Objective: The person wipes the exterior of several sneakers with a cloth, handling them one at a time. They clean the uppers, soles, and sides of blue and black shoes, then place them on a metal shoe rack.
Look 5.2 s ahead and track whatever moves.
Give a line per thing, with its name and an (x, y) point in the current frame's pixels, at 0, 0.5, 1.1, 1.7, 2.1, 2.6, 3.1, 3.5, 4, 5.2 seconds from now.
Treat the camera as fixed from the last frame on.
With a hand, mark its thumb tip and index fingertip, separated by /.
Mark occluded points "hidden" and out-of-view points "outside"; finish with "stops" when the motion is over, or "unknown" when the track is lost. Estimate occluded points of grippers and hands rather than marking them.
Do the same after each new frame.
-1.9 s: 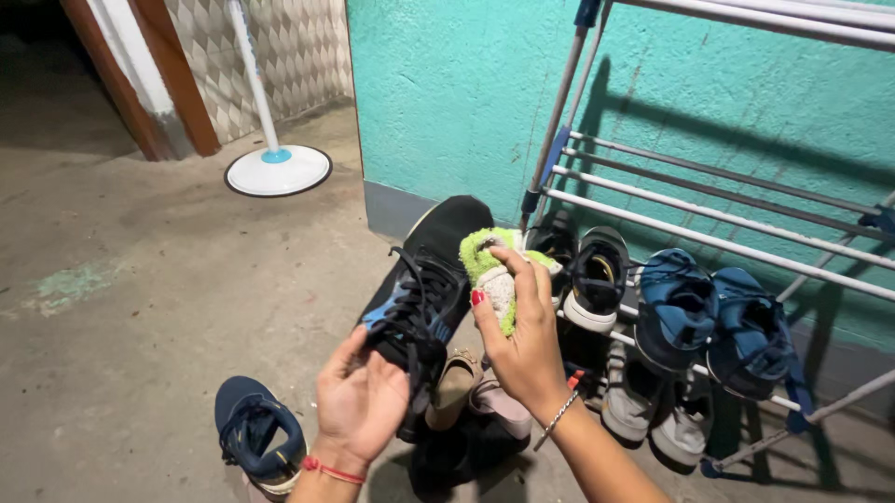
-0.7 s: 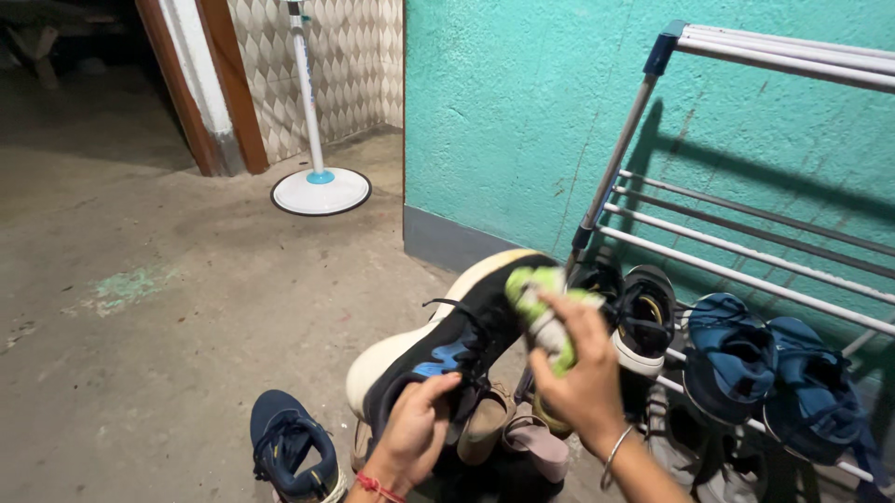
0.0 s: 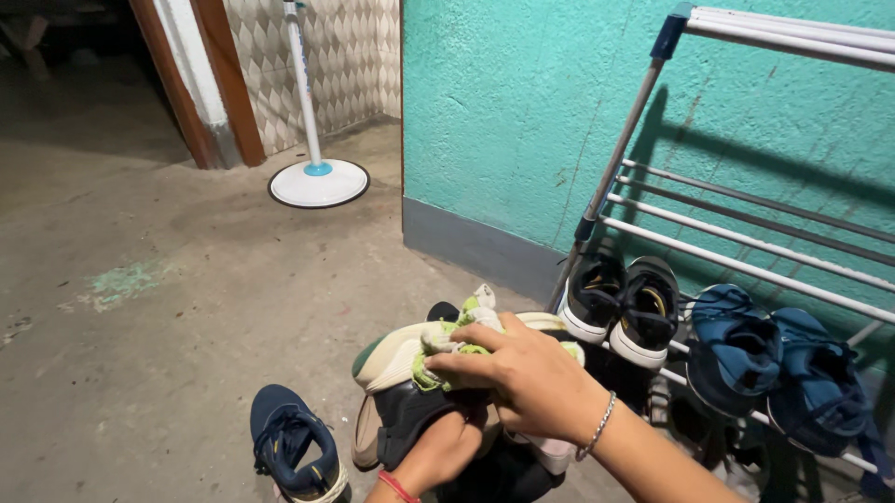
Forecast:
green and white cloth: (461, 333) (463, 324) (502, 298) (499, 286) (488, 297) (470, 307) (466, 305) (476, 293) (533, 265) (523, 295)
black sneaker with blue logo and cream sole: (427, 380) (414, 382) (425, 365) (422, 351) (418, 356) (411, 362) (425, 355) (438, 352) (445, 337) (458, 313)
left hand: (481, 416)/(485, 417) (474, 407)/(475, 399) (464, 404)/(460, 421) (455, 386)/(453, 399) (457, 384)/(448, 415) (454, 379)/(471, 377) (433, 366)/(436, 360) (420, 352)/(438, 338) (423, 355)/(448, 340) (433, 344)/(461, 328)
right hand: (501, 399)/(439, 366) (501, 374)/(426, 354) (522, 363)/(451, 324) (512, 335)/(467, 283) (500, 350)/(444, 306) (487, 361)/(434, 324) (478, 360)/(424, 325) (500, 360)/(450, 304) (531, 315)/(522, 248) (523, 344)/(512, 282)

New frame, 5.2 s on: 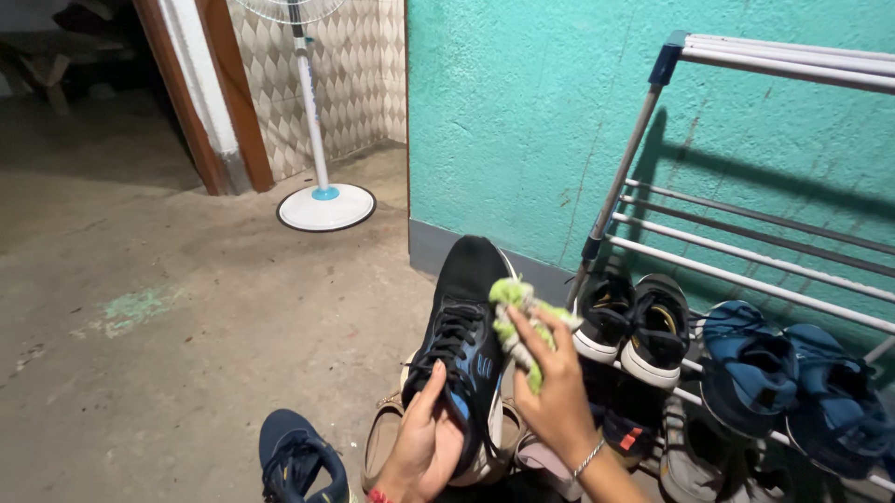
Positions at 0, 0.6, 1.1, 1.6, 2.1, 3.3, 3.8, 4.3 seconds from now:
green and white cloth: (524, 321) (556, 279) (490, 350) (489, 323) (508, 301) (511, 322) (524, 316) (494, 379)
black sneaker with blue logo and cream sole: (461, 340) (461, 329) (431, 324) (436, 332) (450, 353) (463, 357) (451, 349) (437, 347)
left hand: (437, 371)/(464, 354) (486, 410)/(482, 357) (454, 394)/(452, 349) (459, 398)/(460, 359) (466, 395)/(464, 367) (468, 389)/(483, 385) (457, 388)/(474, 385) (448, 397)/(460, 408)
right hand: (526, 370)/(513, 308) (565, 333)/(559, 262) (507, 387)/(488, 326) (494, 376)/(480, 310) (521, 351)/(509, 291) (526, 368)/(510, 309) (535, 363)/(516, 308) (506, 423)/(484, 369)

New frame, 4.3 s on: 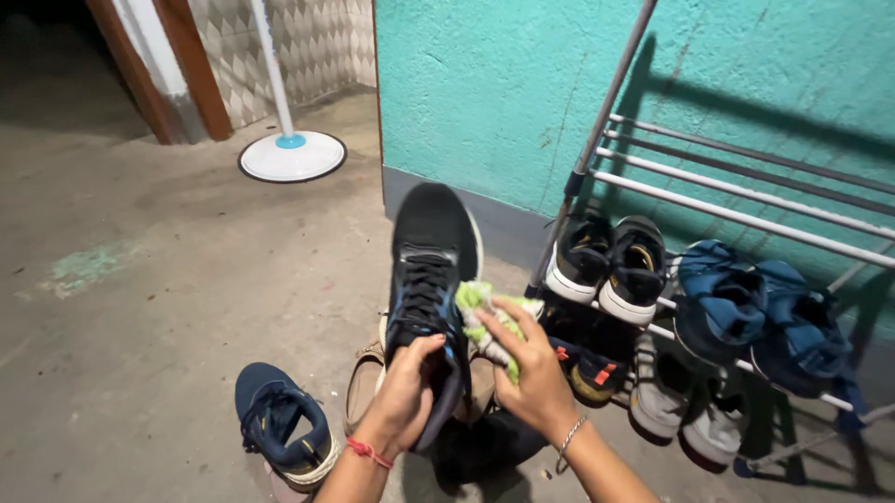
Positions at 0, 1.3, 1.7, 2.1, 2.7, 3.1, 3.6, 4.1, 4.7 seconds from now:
green and white cloth: (488, 319) (476, 330) (484, 342) (486, 257) (489, 285) (482, 303) (480, 270) (484, 297) (502, 306)
black sneaker with blue logo and cream sole: (429, 289) (392, 277) (410, 293) (398, 299) (401, 289) (398, 293) (430, 293) (424, 292) (413, 294)
left hand: (441, 338)/(454, 348) (403, 309)/(412, 301) (423, 318)/(447, 313) (484, 367)/(478, 357) (469, 345)/(455, 323) (477, 353)/(454, 315) (446, 312)/(447, 282) (435, 297)/(431, 276) (397, 292)/(432, 291)
right hand: (500, 361)/(478, 308) (454, 424)/(461, 335) (474, 393)/(479, 362) (505, 313)/(470, 254) (505, 343)/(465, 295) (487, 354)/(460, 302) (473, 339)/(465, 270) (479, 340)/(475, 282) (500, 350)/(490, 287)

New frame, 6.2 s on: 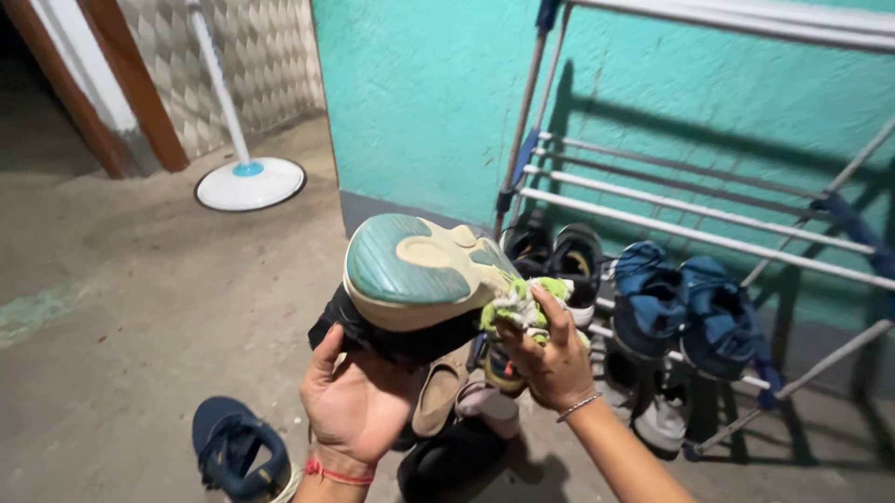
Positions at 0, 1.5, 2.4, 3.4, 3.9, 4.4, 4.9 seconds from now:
green and white cloth: (526, 306) (711, 211) (688, 253) (691, 249) (692, 249) (693, 221) (504, 352)
black sneaker with blue logo and cream sole: (417, 289) (585, 180) (593, 162) (609, 148) (576, 155) (568, 171) (568, 171)
left hand: (334, 329)/(382, 305) (573, 258)/(578, 234) (607, 206)/(571, 142) (616, 228)/(574, 176) (580, 201)/(538, 138) (534, 240)/(498, 193) (364, 374)/(351, 358)
right hand: (505, 338)/(509, 323) (724, 257)/(694, 210) (691, 265)/(681, 240) (694, 265)/(682, 239) (696, 264)/(684, 239) (687, 258)/(703, 211) (517, 387)/(499, 346)

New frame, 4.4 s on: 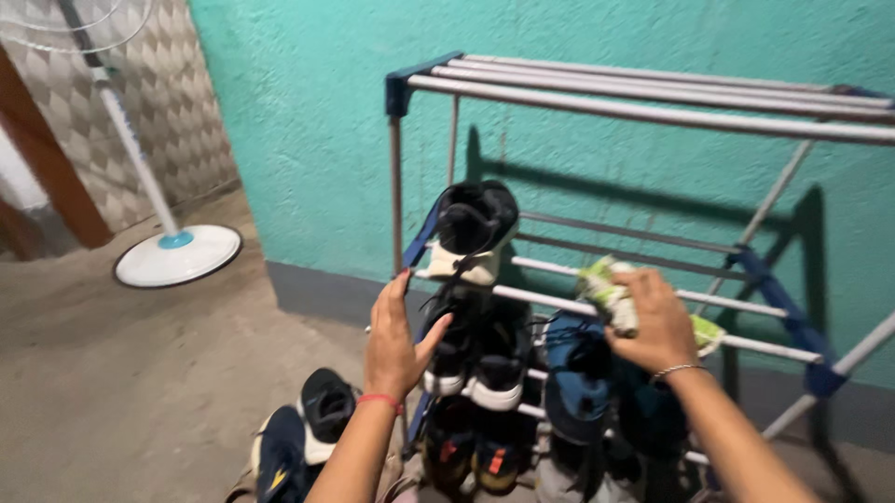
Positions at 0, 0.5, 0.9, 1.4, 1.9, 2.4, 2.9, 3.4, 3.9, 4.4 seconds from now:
green and white cloth: (613, 291) (439, 431) outside outside outside outside outside (426, 459) (474, 264) (561, 215)
black sneaker with blue logo and cream sole: (327, 412) (327, 412) (327, 412) (327, 412) (367, 413) (374, 432) (344, 409) (310, 333) (371, 330) (411, 313)
left hand: (448, 317)/(404, 271) (286, 463)/(272, 444) outside/(276, 476) (309, 472)/(298, 456) (363, 429)/(346, 442) (386, 431)/(389, 433) (332, 420)/(336, 420) (295, 346)/(314, 341) (416, 353)/(438, 354) (449, 362)/(466, 366)
right hand: (611, 328)/(620, 280) (453, 471)/(432, 424) outside/(427, 496) outside outside outside/(438, 502) outside/(441, 496) (415, 489)/(431, 448) (478, 336)/(485, 214) (576, 289)/(512, 185)

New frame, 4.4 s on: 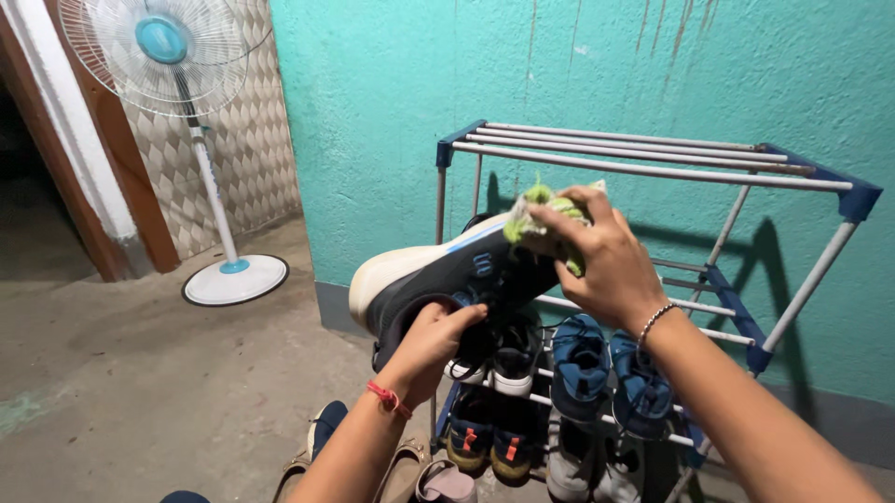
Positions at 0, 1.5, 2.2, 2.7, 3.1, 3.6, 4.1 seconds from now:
green and white cloth: (545, 221) (516, 241) (460, 240) (527, 211) (555, 231) (517, 237) (494, 256)
black sneaker with blue logo and cream sole: (461, 279) (456, 275) (445, 298) (456, 288) (456, 286) (455, 299) (467, 278)
left hand: (485, 306)/(493, 312) (455, 292)/(477, 295) (473, 322)/(488, 311) (480, 325)/(483, 320) (475, 323)/(481, 317) (472, 302)/(486, 292) (462, 289)/(478, 286)
right hand: (555, 261)/(520, 205) (516, 282)/(503, 232) (491, 295)/(448, 255) (543, 261)/(500, 222) (562, 278)/(521, 243) (532, 299)/(491, 250) (511, 292)/(483, 246)

